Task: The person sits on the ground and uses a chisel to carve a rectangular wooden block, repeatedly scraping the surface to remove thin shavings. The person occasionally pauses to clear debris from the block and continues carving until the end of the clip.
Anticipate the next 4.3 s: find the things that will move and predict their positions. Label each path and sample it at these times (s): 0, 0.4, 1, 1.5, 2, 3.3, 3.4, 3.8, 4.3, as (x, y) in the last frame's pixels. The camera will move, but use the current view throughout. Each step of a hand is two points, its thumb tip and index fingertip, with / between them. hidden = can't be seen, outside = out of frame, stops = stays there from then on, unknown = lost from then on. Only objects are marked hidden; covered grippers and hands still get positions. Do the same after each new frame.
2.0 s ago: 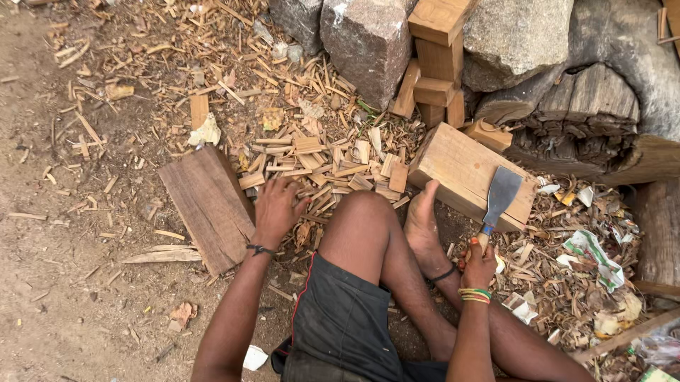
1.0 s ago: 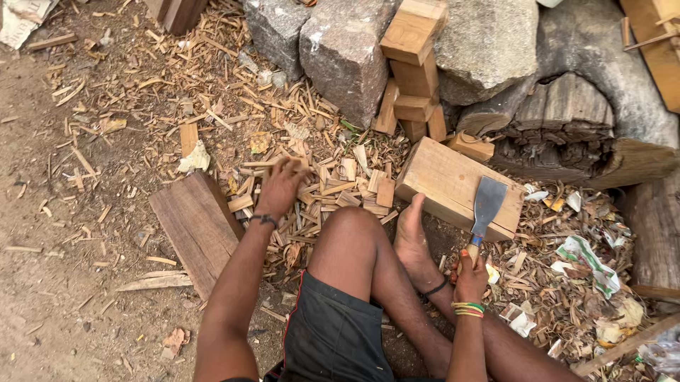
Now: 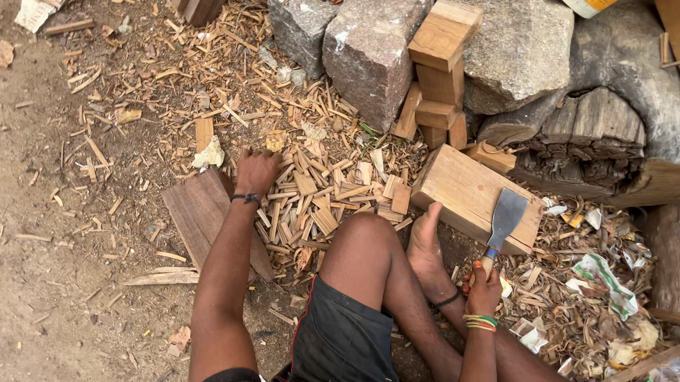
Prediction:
wide-bladed chisel with wooden handle: (495, 242) (495, 239) (491, 245) (491, 249) (492, 251) (484, 254) (484, 255) (484, 251) (476, 238)
thin wooden stick: hidden (314, 163) (512, 173) (533, 176) (514, 179) (530, 161) stops
left hand: (276, 163)/(277, 161) (322, 167)/(315, 162) (485, 185)/(472, 175) (496, 195)/(482, 162) (473, 198)/(481, 171) (524, 265)/(502, 255) (523, 265)/(502, 255) (524, 258)/(502, 251) (516, 245)/(494, 238)
right hand: (477, 262)/(475, 267) (477, 262)/(476, 268) (480, 275)/(477, 273) (486, 280)/(483, 272) (483, 272)/(489, 263) (492, 281)/(487, 268) (492, 281)/(487, 269) (489, 279)/(485, 267) (473, 267)/(478, 255)

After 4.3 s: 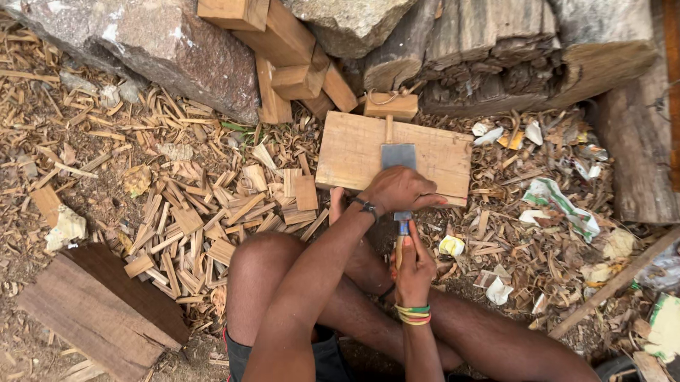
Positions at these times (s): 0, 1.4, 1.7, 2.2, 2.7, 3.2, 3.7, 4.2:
wide-bladed chisel with wooden handle: (402, 205) (413, 225) (410, 220) (404, 200) (396, 180) (407, 178) (426, 230) (423, 224)
left hand: (444, 201)/(422, 198) (455, 221)/(442, 214) (448, 209)/(431, 208) (444, 192)/(423, 191) (436, 164)/(417, 165) (442, 166)/(431, 160) (394, 158)/(390, 134) (394, 158)/(395, 137)
right hand: (406, 239)/(411, 220) (422, 254)/(421, 236) (419, 249)/(418, 231) (409, 232)/(412, 214) (402, 211)/(405, 192) (415, 202)/(416, 187) (434, 262)/(440, 241) (429, 255)/(432, 236)

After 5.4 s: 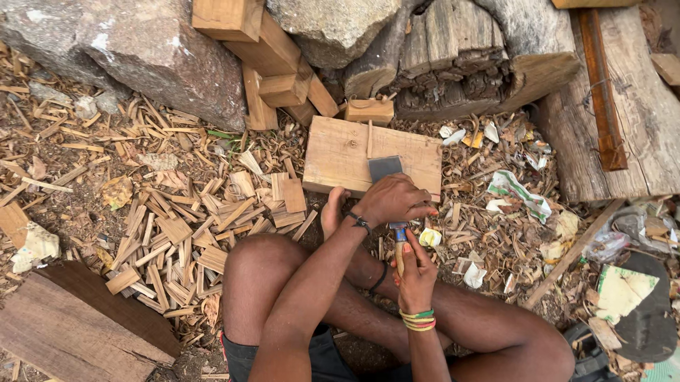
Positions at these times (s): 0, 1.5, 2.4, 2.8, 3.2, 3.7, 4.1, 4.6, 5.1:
wide-bladed chisel with wooden handle: (396, 218) (384, 190) (434, 204) (414, 222) (400, 222) (391, 220) (385, 220) (383, 200) (378, 181)
thin wooden stick: (370, 139) (370, 139) (359, 148) (362, 140) (362, 140) (362, 140) (362, 140) (362, 140) hidden
left hand: (433, 215)/(423, 204) (425, 174)/(398, 173) (393, 183)/(385, 163) (421, 220)/(420, 196) (433, 221)/(418, 214) (426, 219)/(413, 214) (420, 206)/(404, 206) (417, 186)/(406, 186) (420, 162)/(405, 159)
right hand: (406, 247)/(406, 231) (392, 218)/(393, 201) (444, 194)/(445, 180) (418, 245)/(420, 231) (409, 250)/(410, 235) (402, 248)/(400, 232) (396, 246)/(395, 229) (389, 225)/(391, 209) (383, 202)/(385, 187)

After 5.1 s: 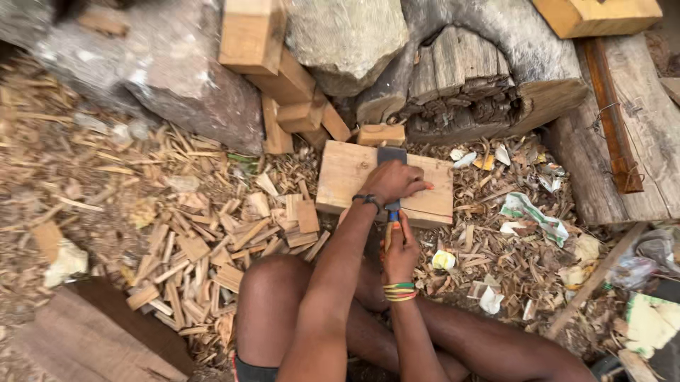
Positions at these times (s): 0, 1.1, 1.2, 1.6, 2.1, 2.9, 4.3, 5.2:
wide-bladed chisel with wooden handle: (392, 203) (418, 245) (418, 247) (420, 248) (421, 246) (413, 242) (446, 229) (429, 245)
left hand: (433, 185)/(419, 182) (379, 194)/(378, 175) (380, 193)/(380, 175) (384, 189)/(379, 163) (393, 195)/(385, 155) (442, 238)/(431, 232) (401, 195)/(398, 173) (409, 194)/(390, 156)
right hand: (397, 224)/(400, 209) (420, 272)/(423, 258) (420, 273)/(424, 258) (422, 275)/(425, 260) (425, 274)/(431, 259) (424, 271)/(420, 256) (447, 253)/(450, 239) (433, 272)/(437, 258)

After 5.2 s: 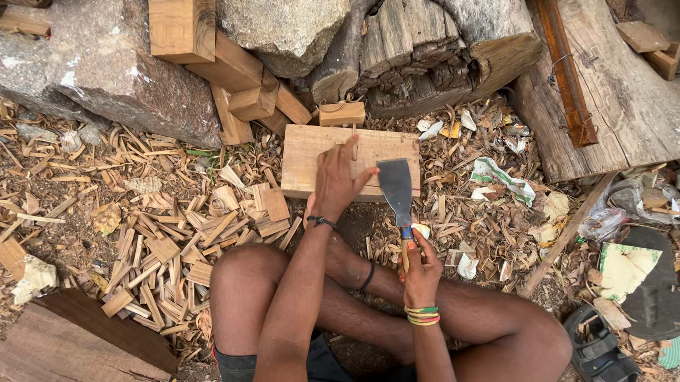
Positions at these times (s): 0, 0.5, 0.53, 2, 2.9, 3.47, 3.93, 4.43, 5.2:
wide-bladed chisel with wooden handle: (404, 219) (385, 216) (385, 216) (371, 192) (413, 209) (388, 209) (367, 212) (367, 203) (359, 201)
thin wooden stick: (355, 143) (352, 144) (352, 144) hidden (350, 142) (368, 90) outside outside outside
left hand: (377, 171)/(355, 134) (419, 209)/(413, 196) (418, 208)/(412, 196) (400, 171)/(393, 173) (357, 166)/(341, 149) (357, 112)/(348, 107) outside outside outside
right hand: (410, 244)/(413, 230) (398, 244)/(397, 229) (397, 244)/(397, 229) (380, 221)/(379, 211) (418, 236)/(420, 222) (395, 237)/(398, 223) (372, 238)/(373, 229) (371, 229)/(368, 224) (362, 230)/(359, 225)

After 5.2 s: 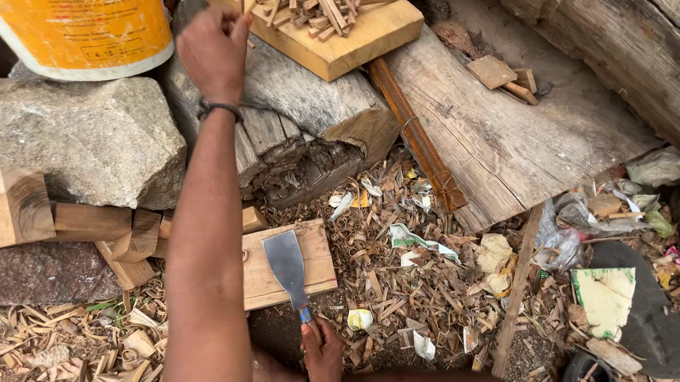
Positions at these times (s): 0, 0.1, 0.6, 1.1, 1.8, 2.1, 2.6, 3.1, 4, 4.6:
wide-bladed chisel with wooden handle: (300, 298) (302, 298) (300, 292) (347, 287) (377, 357) (384, 359) (349, 339) (361, 366) outside (352, 355)
pale rectangular wooden block: (266, 268) (266, 268) (266, 268) (271, 269) (268, 262) (268, 261) (292, 272) (275, 274) (278, 277) (270, 274)
left hand: (250, 16)/(238, 21) outside/(245, 7) (239, 90)/(222, 79) (235, 289)/(211, 261) (238, 303)/(205, 275) (246, 307)/(207, 284) (270, 318)/(234, 295) (251, 322)/(216, 296) (225, 286)/(198, 267) (228, 275)/(204, 265)
right hand: (308, 330)/(308, 323) (309, 329)/(308, 323) (308, 320)/(308, 330) (361, 314)/(363, 309) outside outside (357, 379)/(364, 370) outside/(377, 379) outside outside/(367, 368)

